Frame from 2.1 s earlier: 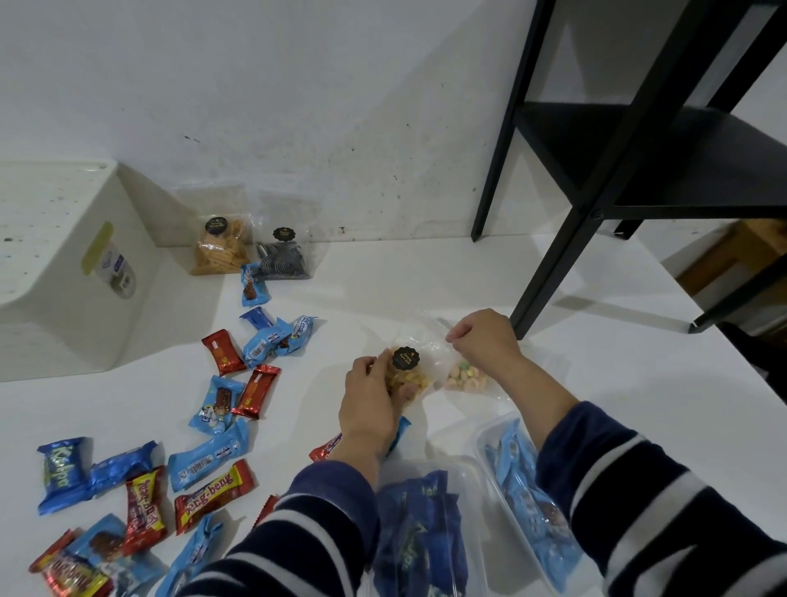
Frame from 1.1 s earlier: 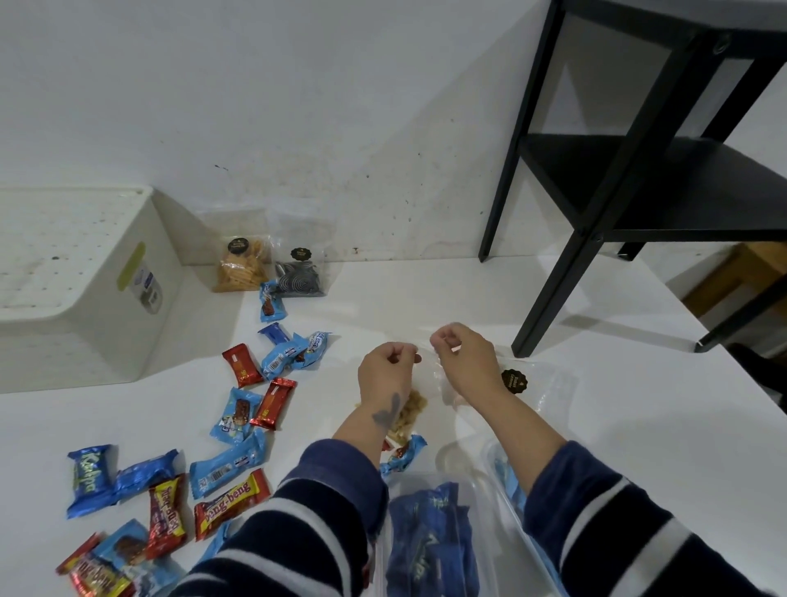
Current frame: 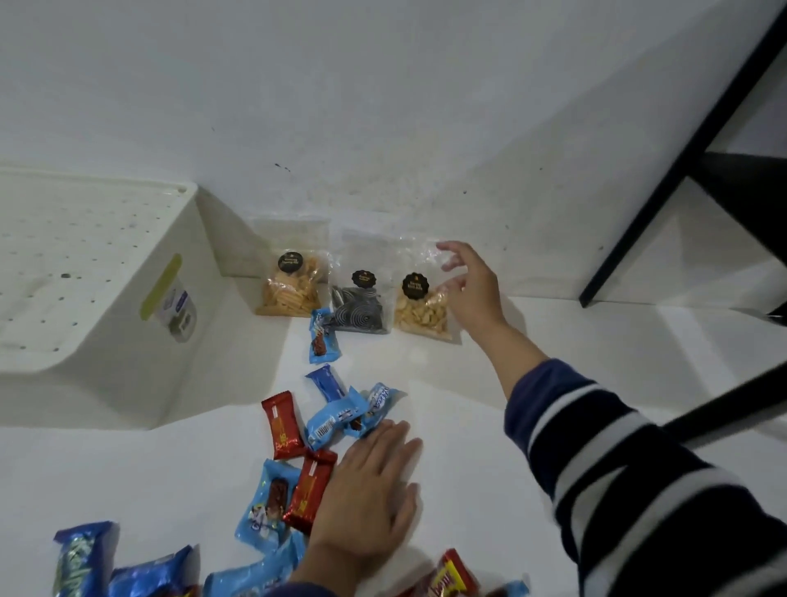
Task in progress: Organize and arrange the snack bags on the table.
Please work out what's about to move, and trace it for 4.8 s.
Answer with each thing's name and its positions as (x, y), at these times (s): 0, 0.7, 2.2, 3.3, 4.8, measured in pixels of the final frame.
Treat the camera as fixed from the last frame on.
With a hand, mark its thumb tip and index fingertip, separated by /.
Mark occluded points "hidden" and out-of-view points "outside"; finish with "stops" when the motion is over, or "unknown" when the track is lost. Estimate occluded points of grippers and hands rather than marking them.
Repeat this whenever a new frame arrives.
left hand: (417, 481)/(420, 441) (418, 483)/(420, 439) (555, 533)/(502, 435) (536, 435)/(541, 442) (514, 470)/(518, 468)
right hand: (462, 290)/(437, 250) (456, 372)/(447, 340) (616, 505)/(592, 479) (592, 465)/(585, 466) (618, 487)/(575, 469)

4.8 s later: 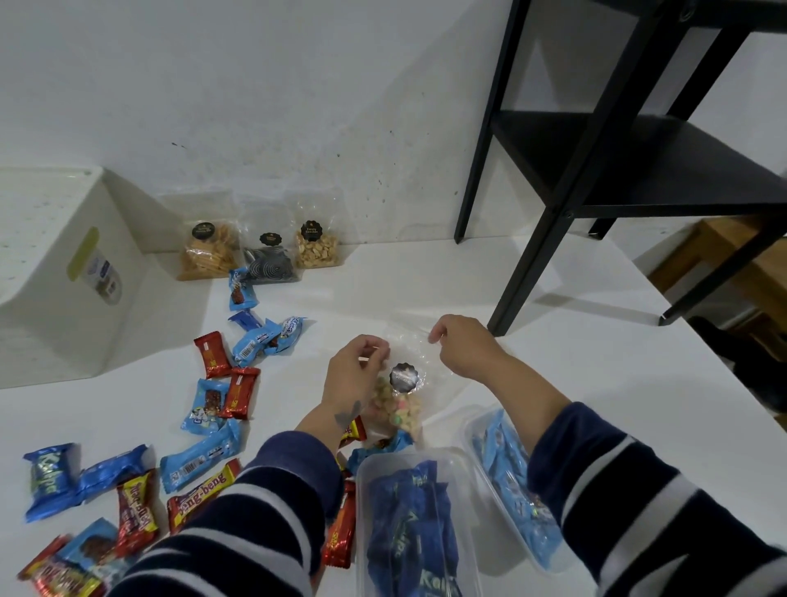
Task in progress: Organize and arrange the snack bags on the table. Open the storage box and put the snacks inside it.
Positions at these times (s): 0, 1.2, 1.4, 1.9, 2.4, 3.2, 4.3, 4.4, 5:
clear bag of pastel snacks: (401, 394) (395, 391) (394, 388) (388, 371) (385, 339) (361, 242) stops
left hand: (385, 345)/(388, 344) (399, 311)/(400, 329) (398, 321)/(404, 334) (385, 387)/(370, 333) (349, 354)/(338, 329) (344, 363)/(340, 338) outside outside outside
right hand: (454, 343)/(431, 340) (411, 329)/(410, 334) (416, 328)/(412, 338) (411, 311)/(402, 311) (403, 339)/(386, 304) (383, 246)/(368, 217) (16, 458)/(92, 424) outside/(19, 425) outside

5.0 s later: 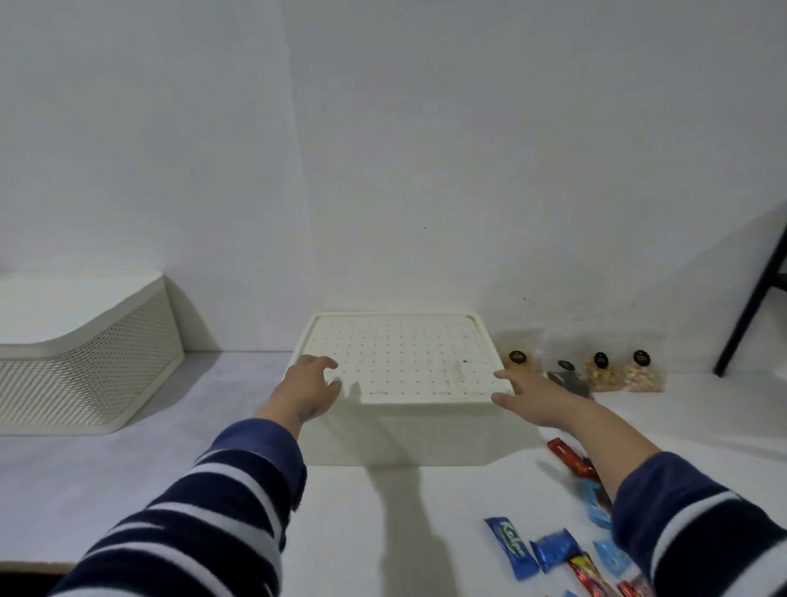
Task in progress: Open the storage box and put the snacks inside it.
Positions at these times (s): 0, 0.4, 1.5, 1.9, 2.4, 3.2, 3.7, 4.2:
white perforated box lid: (397, 356) (399, 373) (370, 432) (363, 523) (366, 562) (378, 537) stops
left hand: (339, 377)/(336, 361) (328, 355)/(310, 344) (228, 460)/(204, 416) (210, 553)/(192, 503) (232, 560)/(216, 527) (431, 431)/(438, 420) (563, 365)/(556, 356) (526, 381)/(508, 357)
right hand: (490, 393)/(492, 371) (464, 355)/(479, 339) (408, 475)/(459, 428) (385, 569)/(435, 512) (389, 582)/(427, 536) (538, 486)/(554, 459) (605, 400)/(603, 387) (576, 379)/(573, 361)

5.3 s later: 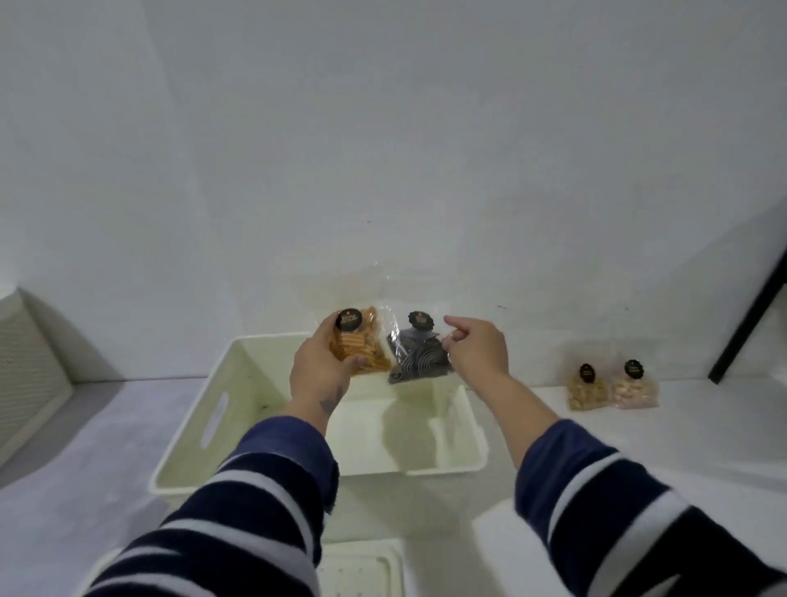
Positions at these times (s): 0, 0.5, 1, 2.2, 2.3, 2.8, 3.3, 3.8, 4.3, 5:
clear bag of tan nuts: (588, 386) (588, 386) (588, 386) (589, 383) (588, 383) (582, 382) (488, 325) (351, 386) (372, 399) (368, 394)
clear bag of pastel snacks: (635, 384) (635, 384) (635, 384) (637, 383) (632, 384) (632, 387) (560, 325) (395, 371) (400, 400) (450, 428)
clear bag of orange snack sticks: (358, 341) (281, 395) (283, 396) hidden hidden hidden (281, 399) stops
clear bag of dark snacks: (418, 347) (330, 393) (329, 399) stops
left hand: (365, 358)/(343, 314) (276, 406)/(272, 377) (293, 409)/(288, 398) (590, 396)/(572, 370) (590, 396)/(584, 367) (574, 389)/(573, 356) (470, 336)/(470, 294) (324, 393)/(333, 355) (351, 414)/(365, 367) (465, 410)/(465, 384)
right hand: (451, 340)/(442, 318) (357, 393)/(346, 374) (346, 392)/(345, 371) (663, 380)/(652, 363) (653, 383)/(641, 360) (659, 385)/(643, 358) (593, 322)/(573, 287) (427, 362)/(402, 332) (413, 396)/(411, 369) (497, 399)/(491, 379)

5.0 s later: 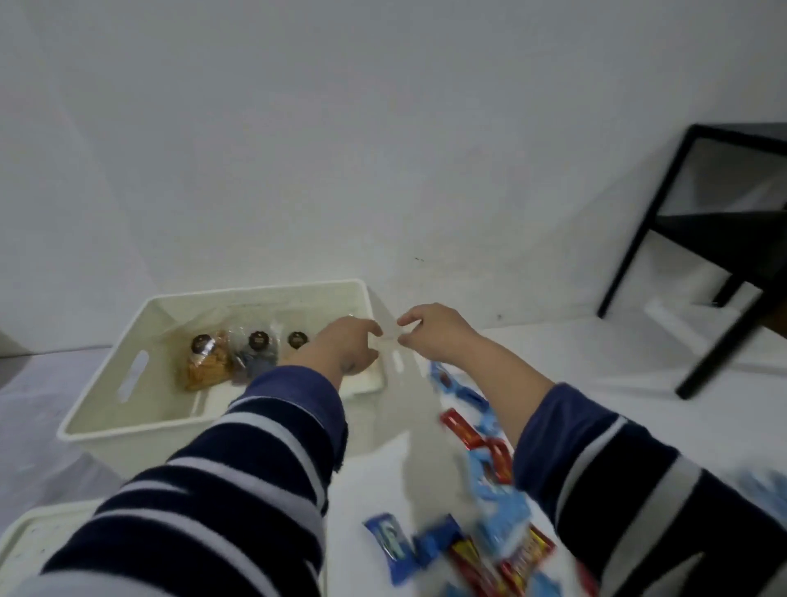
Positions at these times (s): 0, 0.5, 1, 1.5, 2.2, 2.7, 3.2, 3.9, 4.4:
clear tub of dark blue snack packs: hidden outside outside outside outside outside outside (333, 362) (304, 395)
clear tub of light blue snack packs: hidden hidden outside outside outside outside (691, 511) (328, 308) (309, 375)
left hand: (375, 349)/(379, 328) (620, 504)/(600, 474) outside/(707, 531) outside/(682, 523) (759, 547)/(710, 537) outside/(691, 520) (695, 490)/(602, 435) (308, 282)/(268, 251) (296, 367)/(277, 335)
right hand: (399, 335)/(397, 320) (758, 501)/(730, 478) outside outside outside outside (728, 495)/(709, 427) (341, 284)/(370, 244) (321, 370)/(344, 331)

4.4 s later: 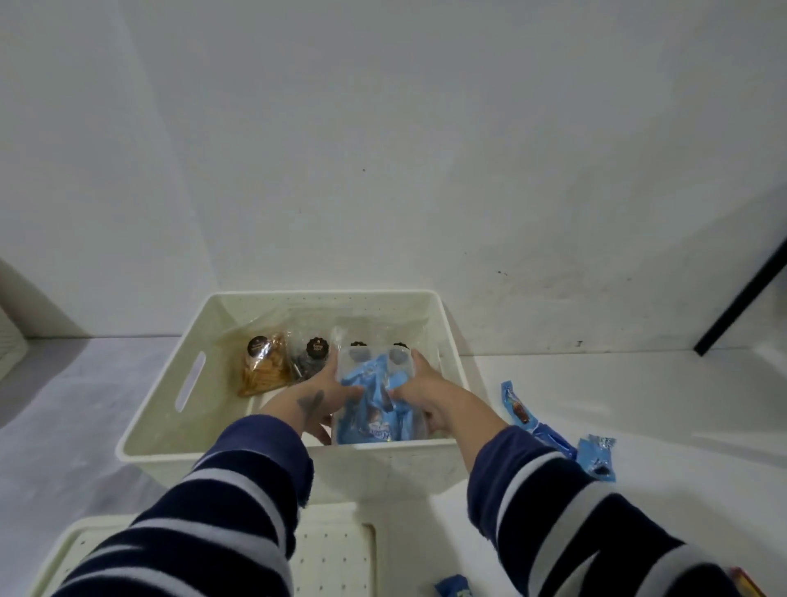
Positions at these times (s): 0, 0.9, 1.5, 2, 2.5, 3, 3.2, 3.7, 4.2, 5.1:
clear tub of light blue snack packs: (375, 399) (407, 399) stops
handful of light blue and red snack bars: outside outside outside outside outside outside (559, 592) outside outside (236, 326)
handful of red snack bars: outside outside outside outside outside outside outside outside outside (317, 342)
blue Kalpa wafer pack: outside outside outside outside outside (482, 548) (493, 537) outside outside hidden
shiny dark blue wafer pack: outside outside outside outside outside (540, 544) (543, 537) (550, 558) (550, 558) hidden
small red wafer pack: (595, 527) (595, 527) (595, 527) (595, 527) (595, 527) (596, 506) (615, 513) (620, 532) hidden hidden
left hand: (364, 391)/(342, 350) (465, 382)/(442, 355) outside/(685, 550) outside outside outside/(560, 564) outside/(550, 565) outside outside (258, 318)/(248, 309)
right hand: (393, 398)/(416, 352) (497, 386)/(490, 356) outside/(776, 557) outside outside outside/(589, 542) (597, 595)/(580, 547) outside outside/(715, 596) (305, 297)/(300, 315)

